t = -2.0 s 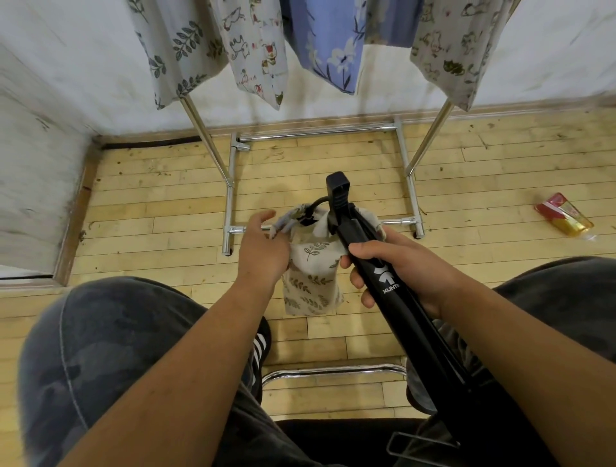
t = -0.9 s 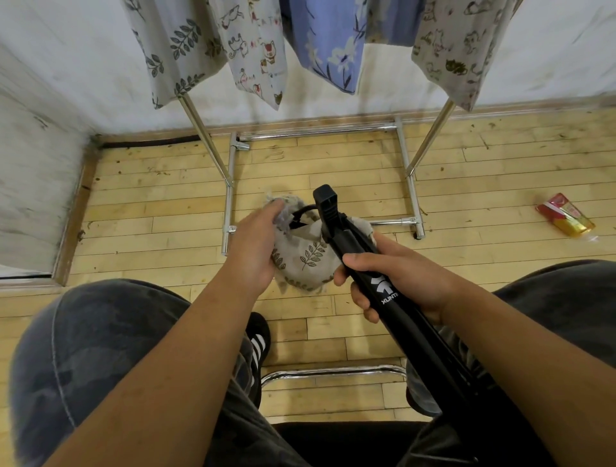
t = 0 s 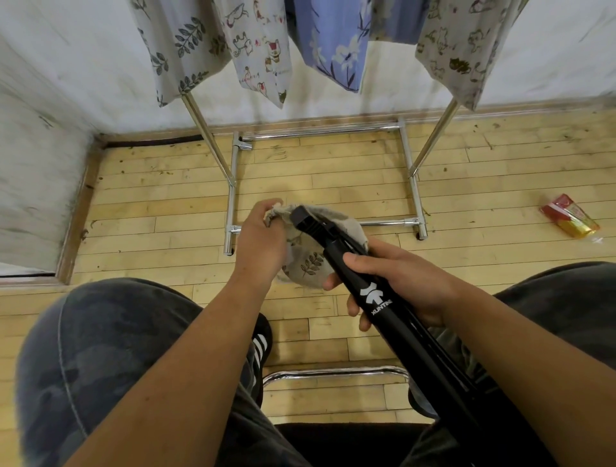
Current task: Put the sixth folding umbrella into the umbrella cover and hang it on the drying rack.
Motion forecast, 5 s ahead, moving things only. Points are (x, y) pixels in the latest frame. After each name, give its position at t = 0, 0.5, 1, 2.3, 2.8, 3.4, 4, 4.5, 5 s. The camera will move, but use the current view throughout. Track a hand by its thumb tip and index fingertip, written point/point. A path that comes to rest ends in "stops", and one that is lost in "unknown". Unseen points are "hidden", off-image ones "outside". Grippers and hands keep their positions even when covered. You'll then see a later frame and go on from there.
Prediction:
black portable air pump: (402, 332) (403, 344) (423, 338) (411, 320) (386, 288) (329, 265) (319, 270) (320, 274) (333, 255)
leaf-print drawstring cover: (308, 252) (312, 231) (315, 246) (328, 256) (339, 266) (349, 283) (353, 269) (362, 254) (364, 250)
left hand: (279, 213)/(287, 202) (293, 204)/(296, 201) (319, 204)/(321, 202) (338, 223)/(343, 222) (344, 235)/(344, 227) (319, 245)/(324, 234) (305, 238)/(299, 238) (312, 230)/(315, 232) (333, 227)/(340, 215)
right hand: (342, 259)/(326, 247) (338, 269)/(323, 250) (351, 247)/(342, 251) (351, 262)/(353, 252) (362, 246)/(359, 260) (364, 251)/(366, 261) (392, 231)/(400, 240) (396, 225)/(393, 231) (404, 222)/(391, 227)

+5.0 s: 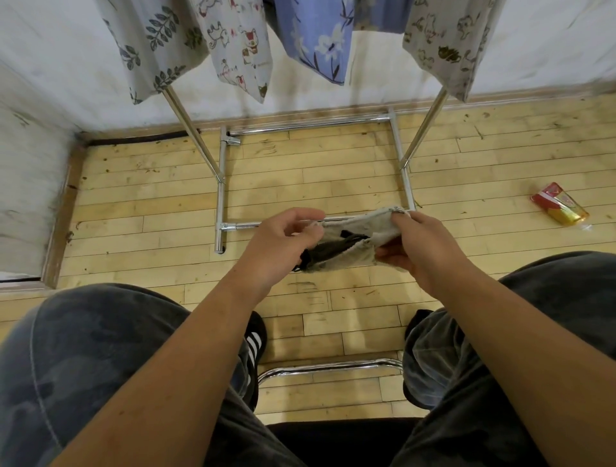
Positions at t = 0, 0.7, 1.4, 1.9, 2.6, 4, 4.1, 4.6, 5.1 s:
black portable air pump: (322, 252) (321, 246) (321, 245) (329, 250) (319, 237) (342, 252) (342, 252) (335, 243) (335, 249)
leaf-print drawstring cover: (354, 246) (365, 265) (348, 279) (356, 278) (352, 268) (336, 268) (338, 269) (335, 287) (343, 283)
left hand: (321, 223)/(328, 211) (352, 244)/(348, 244) (348, 242)/(349, 244) (347, 245)/(356, 242) (329, 240)/(318, 193) (346, 269)/(358, 234) (346, 268)/(357, 232) (349, 255)/(357, 227) (358, 258)/(358, 230)
right hand: (394, 216)/(381, 221) (363, 222)/(353, 231) (341, 247)/(334, 223) (343, 248)/(335, 243) (346, 236)/(343, 246) (330, 272)/(348, 291) (329, 271)/(348, 290) (339, 227)/(336, 247) (336, 230)/(331, 259)

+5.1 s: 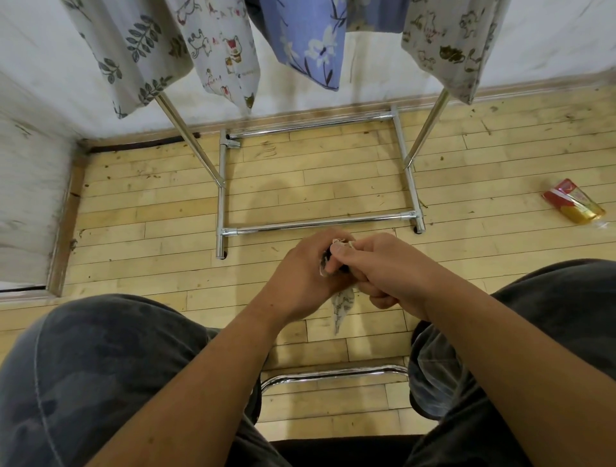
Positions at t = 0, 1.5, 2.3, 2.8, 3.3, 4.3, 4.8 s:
black portable air pump: (332, 263) (344, 267) (334, 272) (333, 264) (343, 260) (342, 254) (334, 249)
leaf-print drawstring cover: (341, 299) (340, 307) (336, 309) (327, 263) (333, 269) (339, 268) (334, 263)
left hand: (357, 271)/(357, 241) (358, 279)/(352, 249) (359, 267)/(363, 268) (363, 263)/(362, 254) (369, 267)/(358, 241) (380, 275)/(359, 231) (362, 255)/(357, 233)
right hand: (333, 244)/(328, 273) (342, 234)/(351, 270) (328, 216)/(334, 267) (328, 231)/(325, 262) (343, 235)/(344, 256) (344, 218)/(334, 241) (337, 219)/(332, 251)

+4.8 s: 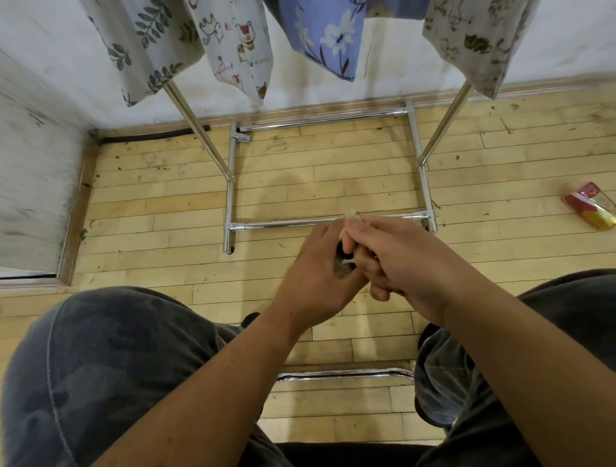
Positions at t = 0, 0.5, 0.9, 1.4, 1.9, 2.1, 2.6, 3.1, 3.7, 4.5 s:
black portable air pump: (344, 252) (342, 252) (341, 252) (339, 252) (341, 254) (342, 260) (403, 265) (580, 189) hidden hidden
leaf-print drawstring cover: (344, 267) (338, 260) (337, 255) (344, 219) (345, 219) (340, 303) (394, 303) (545, 259) hidden hidden
left hand: (373, 259)/(368, 236) (365, 261)/(358, 227) (369, 270)/(355, 237) (351, 248)/(363, 244) (358, 253)/(360, 250) (356, 257)/(369, 263) (400, 218)/(418, 228) outside unknown
right hand: (349, 221)/(342, 255) (334, 218)/(332, 261) (331, 221)/(323, 255) (338, 220)/(331, 252) (336, 222)/(331, 254) (334, 228)/(337, 258) (398, 204)/(428, 246) outside unknown

